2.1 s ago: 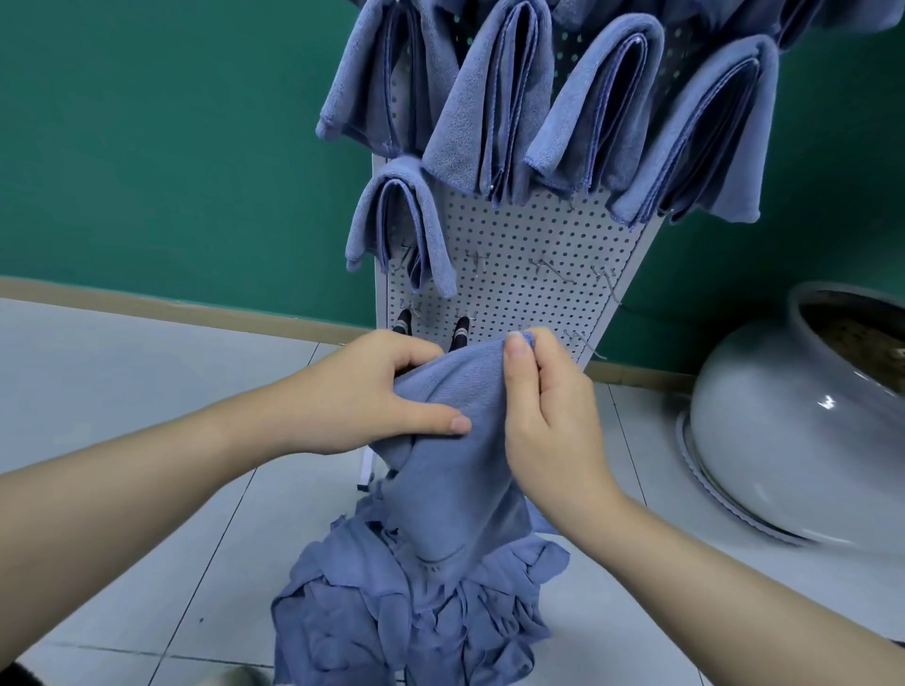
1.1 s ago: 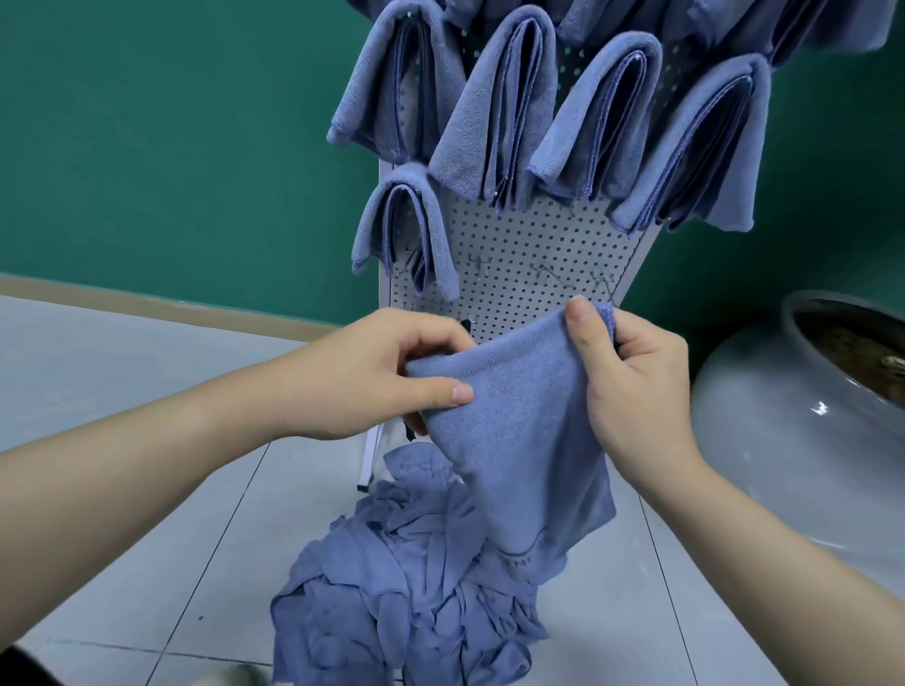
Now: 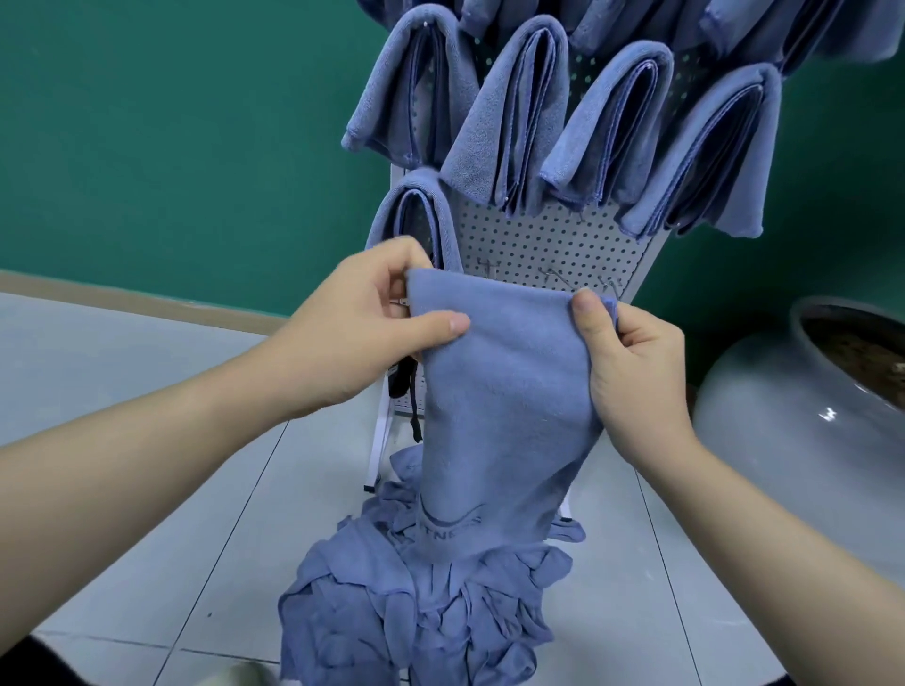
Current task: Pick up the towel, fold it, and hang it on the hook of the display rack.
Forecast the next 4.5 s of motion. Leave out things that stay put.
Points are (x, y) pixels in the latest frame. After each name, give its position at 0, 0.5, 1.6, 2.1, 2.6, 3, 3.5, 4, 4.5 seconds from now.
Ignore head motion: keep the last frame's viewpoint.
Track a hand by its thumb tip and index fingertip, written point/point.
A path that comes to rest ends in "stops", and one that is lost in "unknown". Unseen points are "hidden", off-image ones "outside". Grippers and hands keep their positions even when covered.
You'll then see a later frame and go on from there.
blue microfiber towel: (502, 407) (462, 400) (506, 366) (494, 388) (494, 393) (521, 354) (579, 329) (511, 365) (443, 390)
left hand: (464, 323)/(420, 307) (455, 325)/(459, 331) (490, 340)/(521, 345) (517, 339)/(500, 303) (535, 360)/(527, 349) (542, 434)/(518, 398) (504, 477)/(497, 462) (522, 415)/(515, 386) (468, 407)/(465, 391)
right hand: (571, 291)/(614, 358) (537, 302)/(530, 345) (545, 303)/(523, 353) (549, 283)/(504, 325) (535, 277)/(506, 270) (597, 221)/(537, 227) (690, 199)/(634, 206) (591, 250)/(546, 259) (556, 332)/(553, 354)

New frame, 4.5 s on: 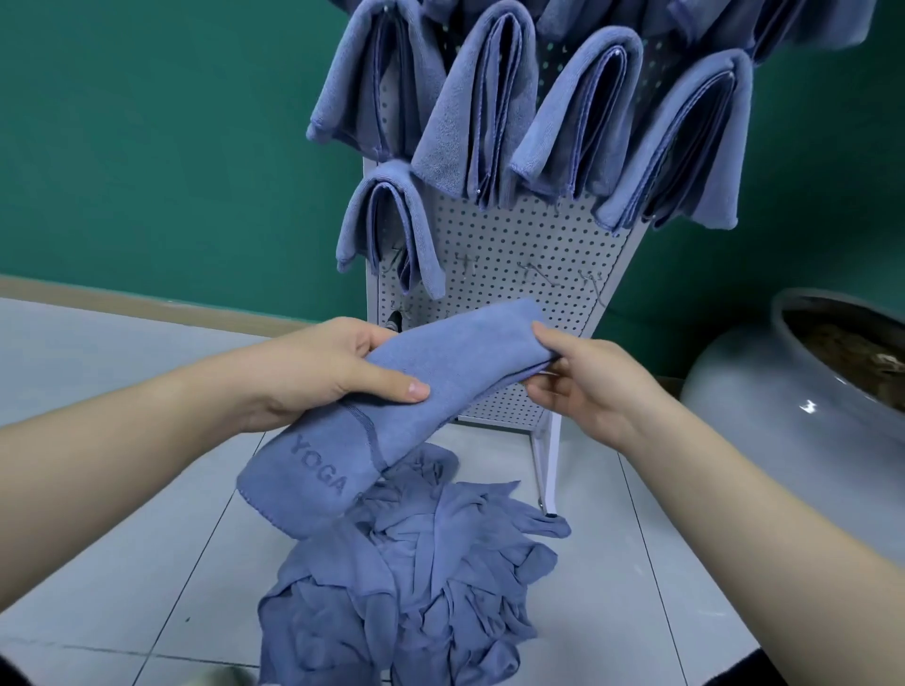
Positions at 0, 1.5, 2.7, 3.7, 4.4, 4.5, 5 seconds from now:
blue microfiber towel: (410, 389) (471, 371) (476, 165) (467, 223) (472, 228) stops
blue microfiber towel: hidden hidden hidden hidden (435, 529) (431, 526) (440, 458)
left hand: (429, 406)/(431, 390) (490, 393)/(481, 340) (446, 172)/(468, 179) (432, 278)/(443, 268) (401, 493)/(397, 482) (413, 515)/(404, 511) (450, 478)/(432, 492)
right hand: (528, 328)/(526, 350) (494, 343)/(517, 374) (514, 181)/(501, 177) (489, 284)/(486, 274) (453, 481)/(461, 459) (442, 508)/(460, 478) (452, 418)/(449, 426)

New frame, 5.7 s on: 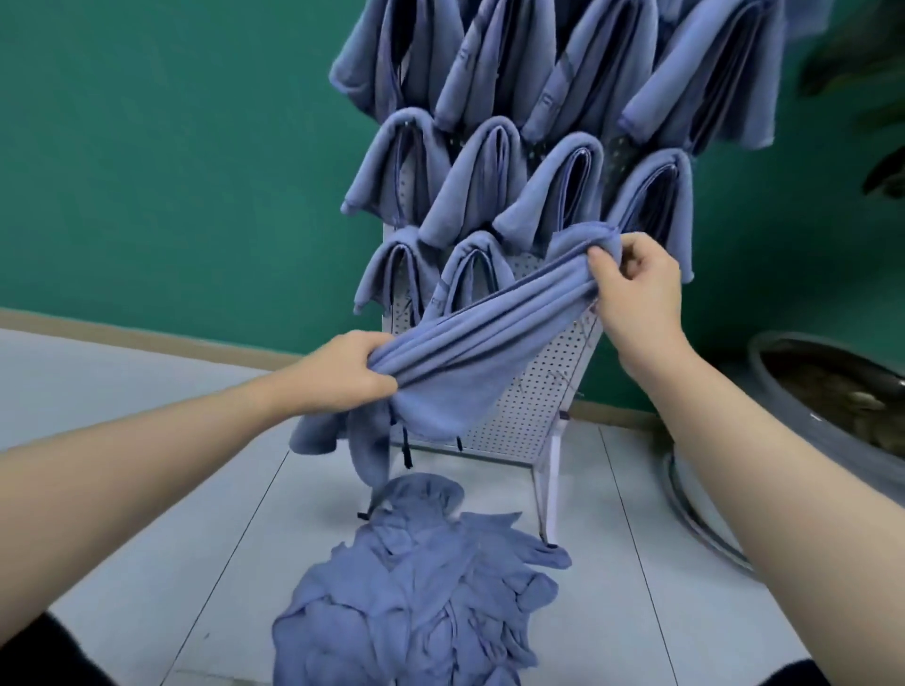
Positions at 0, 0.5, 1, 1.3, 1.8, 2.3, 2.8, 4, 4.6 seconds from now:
blue microfiber towel: (460, 361) (429, 425) (445, 422) (442, 414) (451, 428) (455, 433) (455, 450) (442, 442) (437, 445)
left hand: (382, 384)/(384, 379) (415, 412)/(379, 421) (370, 375)/(373, 389) (375, 387)/(363, 382) (417, 449)/(395, 434) (406, 443)/(390, 439) (426, 464)/(436, 446) (414, 367)/(451, 373) (434, 371)/(449, 391)
right hand: (597, 248)/(595, 266) (584, 324)/(596, 346) (499, 428)/(528, 384) (532, 397)/(545, 407) (571, 369)/(566, 360) (569, 375)/(561, 362) (537, 395)/(547, 380) (489, 368)/(466, 397) (464, 391)/(463, 392)

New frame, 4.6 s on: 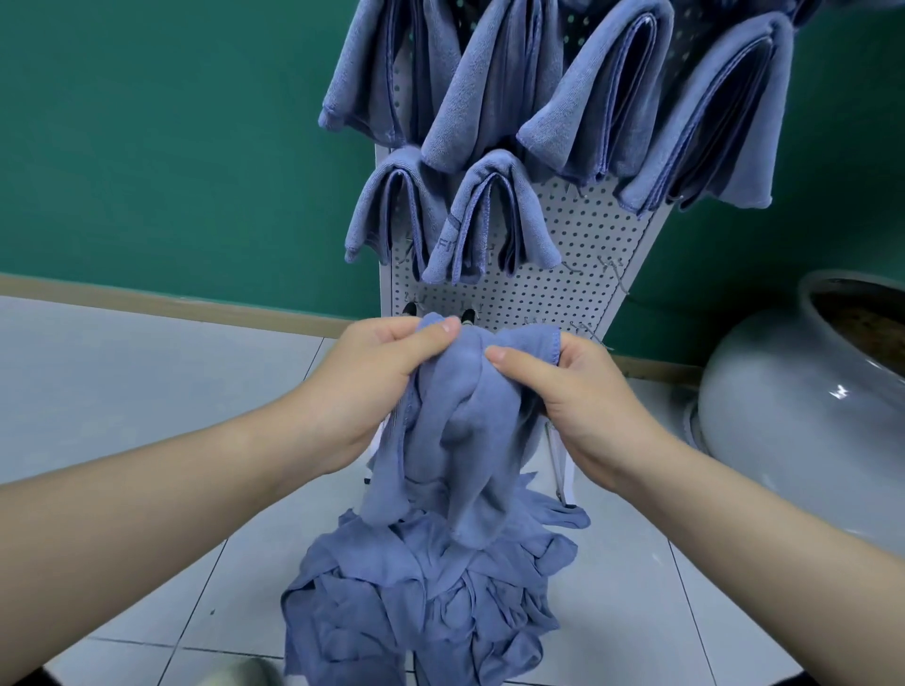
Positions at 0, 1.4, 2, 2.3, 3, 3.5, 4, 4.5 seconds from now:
blue microfiber towel: (460, 424) (457, 355) (468, 378) (468, 345) (470, 341) (471, 371) (445, 404) (447, 417)
left hand: (451, 329)/(470, 353) (317, 280)/(341, 283) (334, 263)/(329, 269) (333, 252)/(327, 270) (319, 222)/(314, 204) (344, 308)/(362, 321) (329, 308)/(314, 312) (404, 343)/(395, 354)
right hand: (490, 353)/(487, 354) (609, 285)/(576, 298) (610, 292)/(595, 321) (625, 266)/(620, 296) (646, 236)/(612, 261) (618, 283)/(630, 268) (583, 329)/(574, 345) (511, 348)/(486, 361)

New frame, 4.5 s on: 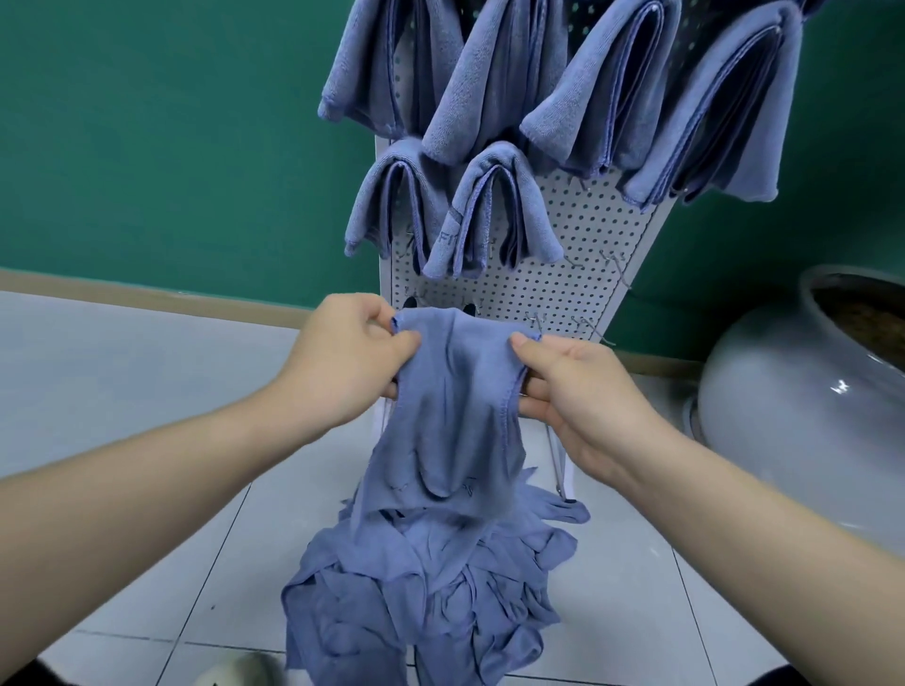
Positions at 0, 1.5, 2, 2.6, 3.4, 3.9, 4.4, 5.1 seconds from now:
blue microfiber towel: (450, 413) (473, 419) (467, 396) (491, 358) (445, 381) (484, 372) (463, 396) (542, 290)
left hand: (406, 338)/(397, 349) (440, 391)/(405, 377) (412, 264)/(395, 292) (450, 347)/(451, 321) (435, 327)/(435, 305) (460, 374)/(491, 338) (483, 337)/(444, 307) (518, 406)/(506, 399)
right hand: (514, 343)/(488, 356) (510, 320)/(534, 367) (516, 277)/(508, 309) (538, 272)/(505, 281) (472, 305)/(481, 376) (503, 313)/(524, 370) (461, 328)/(477, 358) (606, 177)/(557, 179)

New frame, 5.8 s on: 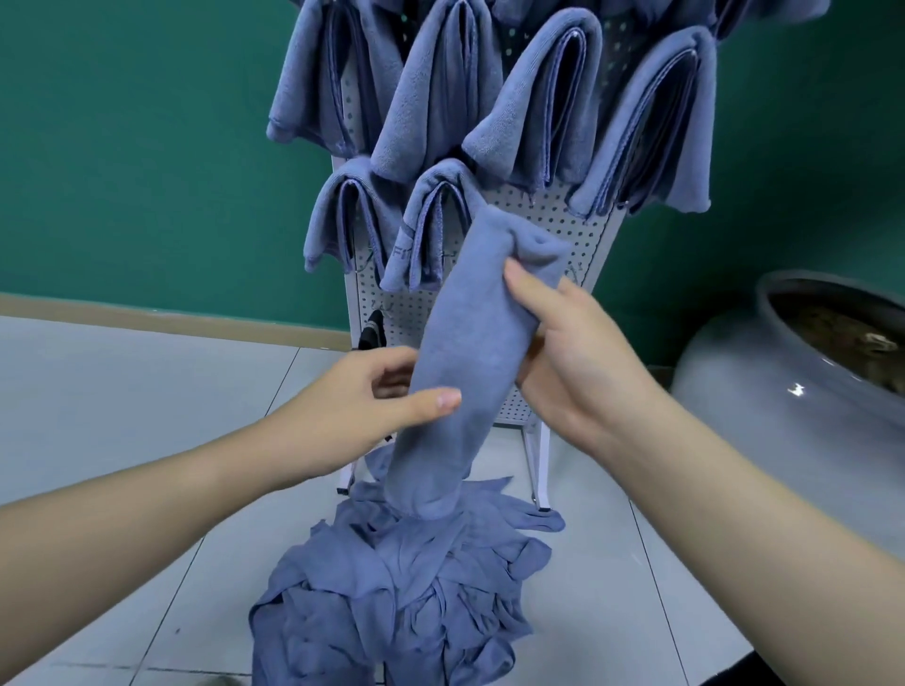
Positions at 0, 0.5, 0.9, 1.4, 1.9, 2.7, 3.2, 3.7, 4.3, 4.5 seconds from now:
blue microfiber towel: (470, 354) (418, 383) (416, 377) (367, 401) (400, 381) (548, 264) (559, 170) (533, 186) (526, 222) (525, 222)
left hand: (453, 401)/(458, 385) (466, 334)/(434, 357) (423, 412)/(427, 402) (412, 363)/(427, 354) (426, 335)/(400, 306) (550, 270)/(554, 247) (528, 173)/(548, 169) (503, 203)/(521, 217) (494, 254)/(493, 276) (496, 265)/(491, 285)
right hand: (507, 266)/(479, 262) (530, 227)/(492, 270) (558, 283)/(546, 283) (420, 393)/(416, 283) (468, 338)/(456, 281) (565, 241)/(601, 276) (584, 183)/(565, 167) (555, 201)/(540, 192) (553, 252)/(551, 251) (552, 255)/(555, 255)

